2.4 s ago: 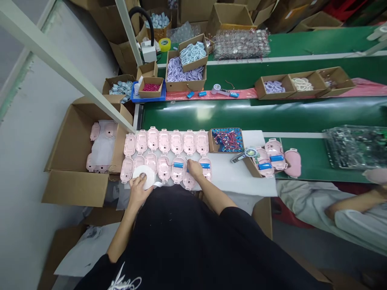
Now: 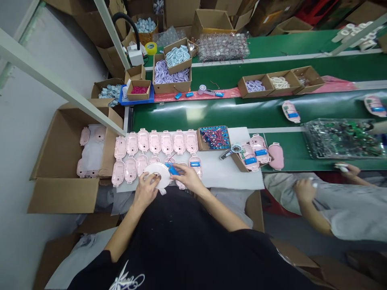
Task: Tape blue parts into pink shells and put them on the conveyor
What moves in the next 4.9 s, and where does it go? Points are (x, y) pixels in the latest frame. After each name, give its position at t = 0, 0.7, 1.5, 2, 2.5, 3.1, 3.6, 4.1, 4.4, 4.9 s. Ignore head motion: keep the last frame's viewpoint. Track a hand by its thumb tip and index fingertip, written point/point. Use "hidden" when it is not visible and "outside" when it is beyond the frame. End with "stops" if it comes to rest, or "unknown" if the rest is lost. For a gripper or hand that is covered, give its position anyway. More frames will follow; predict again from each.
white tape roll: (157, 175) (140, 183) (117, 180) (117, 180) (120, 181) (120, 181) (119, 184) (118, 184) (119, 183) (121, 180)
blue battery with wires: (173, 170) (172, 147) (155, 170) (154, 172) (156, 166) (156, 163) (152, 159) (146, 163) stops
left hand: (154, 186)/(161, 178) (145, 194)/(144, 185) (125, 187)/(120, 181) (127, 187)/(122, 181) (129, 188)/(125, 182) (129, 188)/(125, 183) (128, 189)/(123, 185) (128, 189)/(123, 185) (128, 188)/(123, 184) (130, 187)/(125, 181)
right hand: (169, 178)/(170, 166) (169, 151)/(173, 148) (162, 174)/(160, 170) (162, 176)/(159, 172) (161, 168)/(161, 167) (161, 161)/(160, 159) (156, 162)/(156, 157) (157, 166)/(149, 164) stops

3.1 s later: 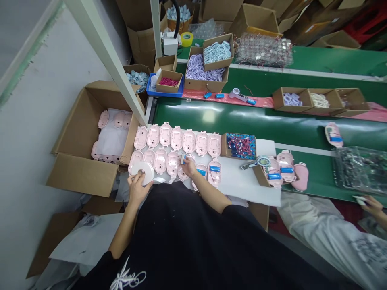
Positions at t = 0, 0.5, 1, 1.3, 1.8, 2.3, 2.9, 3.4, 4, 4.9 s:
white tape roll: (142, 172) (141, 174) (140, 174) (140, 173) (143, 170) (150, 173) (150, 167) (151, 161) (158, 170) (168, 176)
pink plastic shell: (184, 170) (184, 170) (184, 170) (184, 170) (184, 170) (186, 167) (186, 167) (187, 164) (226, 113) (229, 116)
pink plastic shell: (173, 164) (173, 164) (173, 164) (173, 164) (173, 164) (173, 164) (173, 164) (177, 164) (215, 107) (218, 115)
blue battery with wires: (189, 164) (189, 164) (189, 164) (189, 164) (189, 164) (187, 163) (187, 163) (188, 163) (206, 141) (229, 112)
blue battery with wires: (183, 160) (177, 155) (171, 158) (170, 158) (171, 158) (174, 160) (174, 160) (176, 160) (217, 104) (218, 111)
left hand: (151, 180)/(146, 174) (149, 181)/(144, 175) (149, 181)/(144, 176) (150, 180)/(144, 175) (152, 179)/(147, 172) (158, 181)/(153, 174) (156, 177)/(153, 169) (154, 172)/(153, 165) (164, 177)/(160, 172) (172, 186)/(170, 179)
right hand: (183, 159)/(181, 156) (177, 158)/(176, 153) (176, 162)/(168, 158) (174, 162)/(168, 158) (174, 162)/(167, 158) (180, 179)/(179, 170) (181, 178)/(178, 174) (187, 172)/(183, 168) (221, 112)/(220, 110) (207, 186)/(208, 176)

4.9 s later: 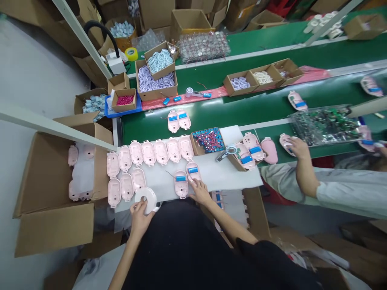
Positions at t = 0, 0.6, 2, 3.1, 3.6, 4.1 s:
white tape roll: (145, 200) (138, 202) (144, 218) (131, 192) (146, 196) (144, 201)
pink plastic shell: (193, 174) (193, 178) (166, 118) (171, 122) stops
pink plastic shell: (181, 184) (180, 183) (157, 124) (161, 128) stops
blue battery with wires: (193, 170) (193, 174) (166, 115) (170, 119) stops
blue battery with wires: (180, 179) (179, 178) (156, 120) (160, 124) stops
blue battery with wires: hidden hidden hidden hidden (178, 171) (159, 192)
left hand: (151, 209)/(148, 201) (143, 213)/(141, 205) (152, 225)/(148, 221) (141, 202)/(137, 196) (144, 211)/(149, 197) (142, 216)/(148, 200)
right hand: (190, 192)/(188, 182) (190, 193)/(185, 188) (165, 130)/(161, 128) unknown

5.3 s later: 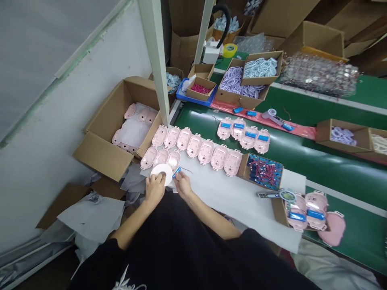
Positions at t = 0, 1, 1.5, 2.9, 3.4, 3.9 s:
white tape roll: (162, 175) (130, 180) (135, 181) (182, 155) hidden hidden
pink plastic shell: (173, 160) (173, 160) (170, 162) (181, 165) stops
blue battery with wires: (177, 172) (172, 158) (171, 156) (182, 162) stops
left hand: (162, 184)/(167, 174) (134, 190)/(133, 181) (138, 190)/(138, 182) (187, 165)/(184, 156) unknown
right hand: (176, 172)/(175, 168) (175, 159)/(172, 156) (174, 159)/(173, 158) (226, 174)/(225, 173) (270, 155)/(267, 150) (229, 188)/(233, 177)

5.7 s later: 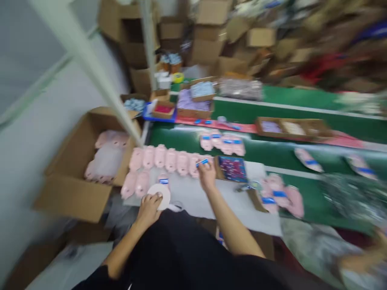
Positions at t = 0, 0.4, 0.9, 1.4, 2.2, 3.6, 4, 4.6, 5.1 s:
white tape roll: (158, 197) (106, 221) (104, 226) (143, 201) (129, 212) (192, 181) (178, 190) (153, 208) (172, 188)
blue battery with wires: (203, 163) (141, 183) (140, 187) (144, 183) (138, 185) (138, 182) stops
blue battery with wires: hidden hidden hidden hidden hidden hidden hidden (217, 161) (213, 186)
left hand: (155, 208)/(160, 199) (115, 227)/(111, 222) (113, 230)/(109, 224) (146, 216)/(147, 204) (134, 223)/(132, 214) (195, 192)/(198, 190) unknown
right hand: (182, 173)/(182, 172) (142, 186)/(141, 183) (141, 189)/(142, 186) (145, 182)/(145, 181) (141, 186)/(138, 183) (226, 213)/(216, 192) (207, 183)/(204, 183) (221, 160)/(218, 161) (217, 174)/(210, 175)

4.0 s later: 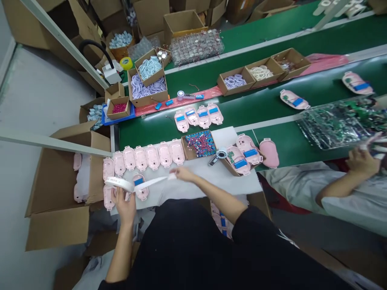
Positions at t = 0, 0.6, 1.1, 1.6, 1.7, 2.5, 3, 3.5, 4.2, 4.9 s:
white tape roll: (129, 196) (105, 221) (125, 196) (126, 199) (126, 199) (121, 195) (94, 229) (76, 255) (86, 263) (149, 194)
blue battery with wires: hidden (185, 146) (155, 185) (138, 200) (137, 201) (134, 191) (108, 212) (93, 224) (104, 196) (148, 202)
right hand: (172, 174)/(171, 175) (187, 144)/(186, 145) (154, 173)/(155, 173) (132, 206)/(130, 190) (131, 206)/(128, 189) (129, 197)/(132, 187) (103, 215)/(108, 208) (91, 219)/(96, 215) (101, 198)/(106, 194) (144, 204)/(148, 196)

